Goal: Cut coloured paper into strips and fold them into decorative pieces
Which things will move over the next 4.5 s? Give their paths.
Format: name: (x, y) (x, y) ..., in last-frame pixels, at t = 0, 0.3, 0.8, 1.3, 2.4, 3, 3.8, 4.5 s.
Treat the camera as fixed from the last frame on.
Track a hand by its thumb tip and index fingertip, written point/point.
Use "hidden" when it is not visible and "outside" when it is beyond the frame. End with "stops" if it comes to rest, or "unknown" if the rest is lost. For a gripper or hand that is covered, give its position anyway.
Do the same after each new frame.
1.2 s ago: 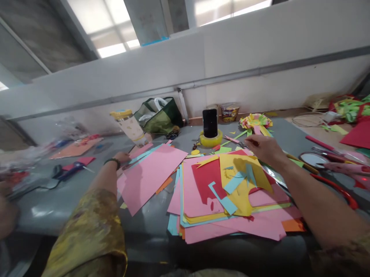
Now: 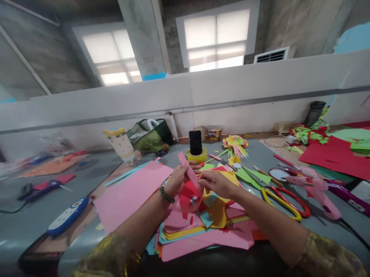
pink paper strip: (190, 171) (202, 202) (188, 174) (192, 174) (189, 173) (192, 177) (198, 186) (201, 183)
left hand: (194, 163)/(196, 164) (191, 170)/(195, 167) (190, 170)/(194, 161) (191, 161)/(199, 165) (192, 164)/(195, 167) (195, 165)/(198, 171) (208, 180)/(208, 188) (210, 182)/(209, 186)
right hand: (197, 182)/(199, 189) (206, 184)/(194, 185) (191, 187)/(198, 196) (192, 185)/(204, 192) (192, 181)/(201, 188) (194, 178)/(201, 180) (202, 168)/(204, 169) (205, 164)/(207, 168)

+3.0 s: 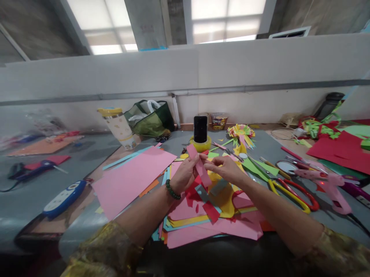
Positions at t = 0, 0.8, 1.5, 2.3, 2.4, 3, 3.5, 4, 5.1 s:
pink paper strip: (199, 165) (206, 175) (209, 172) (218, 159) (219, 159) (219, 164) (201, 151) (190, 155) (186, 156)
scissors with red and yellow handles: (279, 184) (279, 184) (279, 184) (279, 184) (279, 184) (279, 184) (279, 184) (268, 192) (236, 219)
left hand: (203, 152)/(207, 158) (219, 169)/(217, 177) (221, 171)/(217, 175) (215, 174)/(208, 178) (215, 174)/(208, 179) (219, 185)/(212, 188) (213, 168)/(206, 168) (207, 160)/(202, 160) (198, 155)/(199, 155)
right hand: (201, 165)/(208, 168) (211, 156)/(212, 157) (216, 152)/(216, 156) (225, 142)/(227, 146) (225, 142)/(227, 146) (224, 142)/(225, 146) (272, 173)/(266, 171) unknown

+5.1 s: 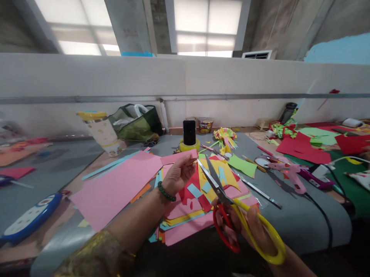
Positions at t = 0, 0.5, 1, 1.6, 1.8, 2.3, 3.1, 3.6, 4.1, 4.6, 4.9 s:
pink paper strip: (179, 158) (179, 158) (180, 158) (179, 158) (179, 157) (192, 160) (187, 157) (194, 159) (202, 159) (198, 174) (203, 179)
short pink paper strip: hidden hidden hidden hidden hidden hidden (176, 158) (185, 159) (179, 159) stops
scissors with red and yellow handles: (227, 204) (227, 205) (226, 204) (227, 204) (227, 204) (219, 199) (249, 175) (254, 173) stops
left hand: (190, 156)/(191, 156) (191, 156)/(191, 157) (191, 157)/(191, 158) (191, 157)/(191, 158) (193, 156)/(191, 158) (200, 161)/(201, 161) (203, 164)/(195, 170) (205, 172)/(197, 175) (191, 155)/(182, 171) (204, 165)/(201, 171) (207, 168)/(200, 178)
right hand: (251, 210)/(214, 209) (247, 211)/(215, 215) (248, 209)/(214, 209) (243, 208)/(214, 209) (245, 210)/(213, 209) (233, 198)/(205, 198) (250, 172)/(253, 174) (207, 173)/(195, 178) (208, 168)/(202, 168) (200, 177)/(199, 180) (202, 169)/(202, 171)

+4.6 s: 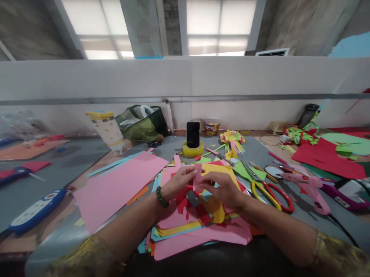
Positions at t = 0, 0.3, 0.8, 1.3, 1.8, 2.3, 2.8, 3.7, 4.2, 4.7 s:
pink paper strip: (197, 180) (202, 186) (201, 187) (199, 182) (203, 177) (188, 193) (195, 189) (201, 183) stops
left hand: (204, 171)/(201, 177) (207, 174)/(199, 185) (207, 174)/(203, 185) (209, 174)/(205, 185) (206, 182)/(198, 187) (203, 179)/(199, 200) (208, 182)/(205, 198) (211, 180)/(204, 195) (209, 185)/(204, 194) (208, 187)/(201, 197)
right hand: (199, 184)/(198, 187) (202, 176)/(202, 178) (202, 177)/(204, 179) (206, 176)/(208, 179) (206, 174)/(210, 174) (205, 182)/(201, 181) (205, 185)/(201, 182) (206, 178)/(206, 181) (209, 177)/(208, 179) (210, 177)/(210, 179)

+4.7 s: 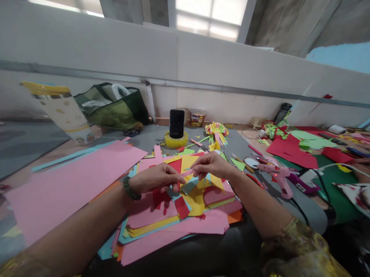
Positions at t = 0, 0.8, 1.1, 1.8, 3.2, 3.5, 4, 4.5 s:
pink paper strip: (183, 175) (181, 179) (186, 175) (190, 169) (165, 157) stops
left hand: (189, 180)/(181, 190) (190, 179)/(184, 188) (190, 182)/(182, 187) (187, 179)/(180, 182) (185, 161)/(181, 167) stops
right hand: (192, 170)/(192, 171) (191, 170)/(191, 173) (193, 167)/(194, 170) (202, 160)/(201, 161) (182, 164)/(186, 170) (182, 165)/(184, 172) (182, 166)/(187, 175) (181, 167)/(187, 174)

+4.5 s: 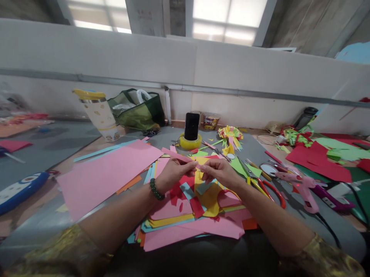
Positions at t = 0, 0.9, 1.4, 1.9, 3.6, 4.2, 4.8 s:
pink paper strip: (181, 158) (178, 150) (181, 152) (186, 154) (186, 158) stops
scissors with red and yellow handles: (257, 182) (257, 182) (272, 189) hidden hidden (186, 227) (176, 230)
left hand: (203, 163)/(196, 170) (198, 158)/(195, 162) (195, 158)/(194, 160) (199, 161)/(200, 165) (208, 167)/(206, 174) (209, 168)/(207, 175) (209, 170)/(206, 176)
right hand: (198, 167)/(202, 174) (266, 186)/(267, 187) (279, 197)/(277, 182) (274, 251)/(240, 201) unknown

